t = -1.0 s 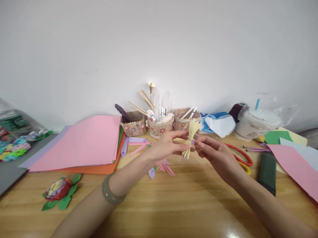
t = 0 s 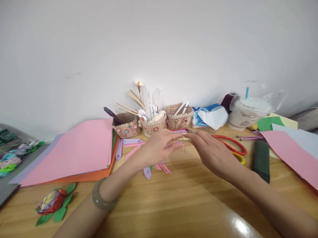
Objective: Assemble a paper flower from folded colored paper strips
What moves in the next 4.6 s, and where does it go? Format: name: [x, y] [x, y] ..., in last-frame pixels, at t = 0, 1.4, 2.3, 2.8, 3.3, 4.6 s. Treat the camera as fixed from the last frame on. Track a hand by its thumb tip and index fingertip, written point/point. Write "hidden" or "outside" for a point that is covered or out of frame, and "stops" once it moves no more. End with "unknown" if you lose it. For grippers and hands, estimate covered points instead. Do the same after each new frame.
bundle of folded yellow paper strips: [183, 138] [192, 152] [193, 149] [185, 147] [184, 140] [183, 139]
left hand: [179, 142]/[186, 133] [192, 155]/[187, 148] [189, 158]/[185, 152] [187, 153]/[185, 145] [183, 139]/[183, 135] [189, 145]/[185, 140]
right hand: [196, 143]/[184, 136] [197, 144]/[195, 151] [195, 143]/[197, 150] [192, 141]/[193, 147] [193, 142]/[191, 145] [190, 140]/[187, 140]

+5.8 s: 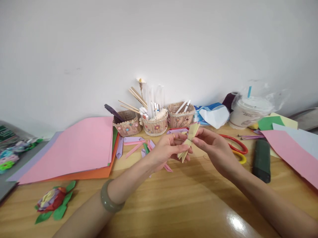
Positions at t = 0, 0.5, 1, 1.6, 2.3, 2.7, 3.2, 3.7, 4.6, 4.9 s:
bundle of folded yellow paper strips: [188, 142] [190, 139] [187, 140] [180, 141] [180, 143] [179, 142] [181, 139] [181, 144] [182, 141] [184, 141]
left hand: [194, 145]/[189, 142] [190, 145]/[197, 141] unknown
right hand: [191, 137]/[193, 139] [194, 136]/[190, 129] [193, 137]/[192, 123] [181, 156]/[182, 127] [185, 147]/[182, 140] [191, 146]/[182, 141] [187, 143]/[181, 140] [190, 137]/[189, 139] [189, 140]/[189, 137] [190, 141]/[188, 141]

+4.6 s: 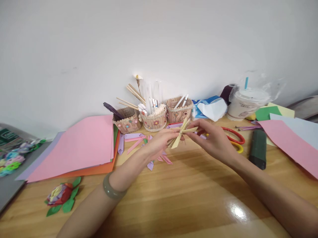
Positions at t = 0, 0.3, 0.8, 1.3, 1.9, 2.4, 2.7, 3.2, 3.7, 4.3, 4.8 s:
left hand: [184, 134]/[187, 137] [185, 136]/[190, 130] [187, 135]/[187, 130] [182, 135]/[186, 132] [182, 136]/[191, 132] [185, 138]/[190, 135] [187, 137]/[190, 133] [182, 134]/[188, 131] [183, 136]/[187, 129] stops
right hand: [187, 133]/[188, 130] [189, 133]/[187, 134] [180, 141]/[186, 134] [187, 138]/[185, 131] [188, 132]/[185, 133] [188, 135]/[186, 136] [189, 134]/[187, 137] [187, 140]/[183, 133] [189, 134]/[184, 131] [188, 134]/[185, 136] [190, 134]/[188, 135]

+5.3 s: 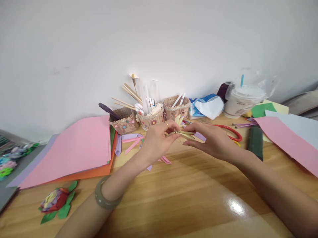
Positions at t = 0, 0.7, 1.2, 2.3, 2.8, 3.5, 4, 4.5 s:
bundle of folded yellow paper strips: [180, 131] [178, 133] [179, 136] [181, 138] [180, 138] [178, 135] [181, 135] [176, 139]
left hand: [180, 134]/[180, 133] [181, 137]/[181, 122] [183, 143]/[181, 119] [177, 150]/[186, 125] [178, 139]/[180, 135] [174, 136]/[171, 134] [177, 135]/[177, 138] [166, 126]/[175, 136]
right hand: [183, 141]/[182, 132] [187, 138]/[183, 134] [183, 137]/[184, 140] [183, 139]/[186, 142] [182, 139]/[184, 141] [183, 136]/[181, 137] [187, 136]/[183, 138] [184, 139]/[180, 138]

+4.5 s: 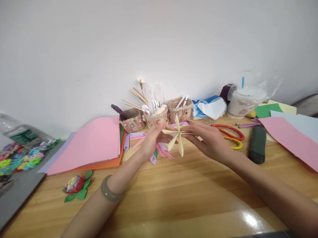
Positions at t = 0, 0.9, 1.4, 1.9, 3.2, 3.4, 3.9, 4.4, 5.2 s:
bundle of folded yellow paper strips: [178, 134] [167, 154] [156, 157] [160, 143] [163, 144] [163, 145] [163, 146] [162, 137] [164, 135]
left hand: [169, 122]/[178, 132] [169, 159]/[167, 147] [156, 157]/[157, 148] [160, 145]/[159, 130] [163, 145]/[166, 137] [162, 147]/[166, 138] [162, 147]/[165, 136] [166, 143]/[164, 131] [163, 138]/[156, 123]
right hand: [185, 134]/[181, 134] [171, 160]/[170, 150] [160, 163]/[163, 152] [169, 142]/[161, 139] [174, 143]/[166, 143] [174, 145]/[165, 146] [172, 144]/[165, 143] [165, 151]/[162, 129] [171, 140]/[166, 128]

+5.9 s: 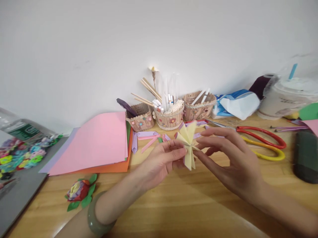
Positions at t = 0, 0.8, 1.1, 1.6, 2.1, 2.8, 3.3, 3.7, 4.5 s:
bundle of folded yellow paper strips: [189, 145] [185, 151] [184, 149] [185, 152] [188, 149] [184, 152] [186, 154] [192, 153] [193, 156]
left hand: [189, 148]/[186, 143] [189, 148]/[182, 149] [185, 146]/[181, 147] [188, 149]/[183, 150] [189, 151]/[185, 152] [188, 150]/[181, 150] [192, 152]/[185, 153] [196, 155]/[190, 154] [199, 160]/[193, 153]
right hand: [198, 150]/[196, 145] [195, 154]/[192, 158] [200, 150]/[198, 157] [196, 157]/[193, 153] [196, 154]/[198, 163] [197, 158]/[196, 157] [199, 156]/[195, 156] [197, 157]/[208, 169] [197, 158]/[200, 169]

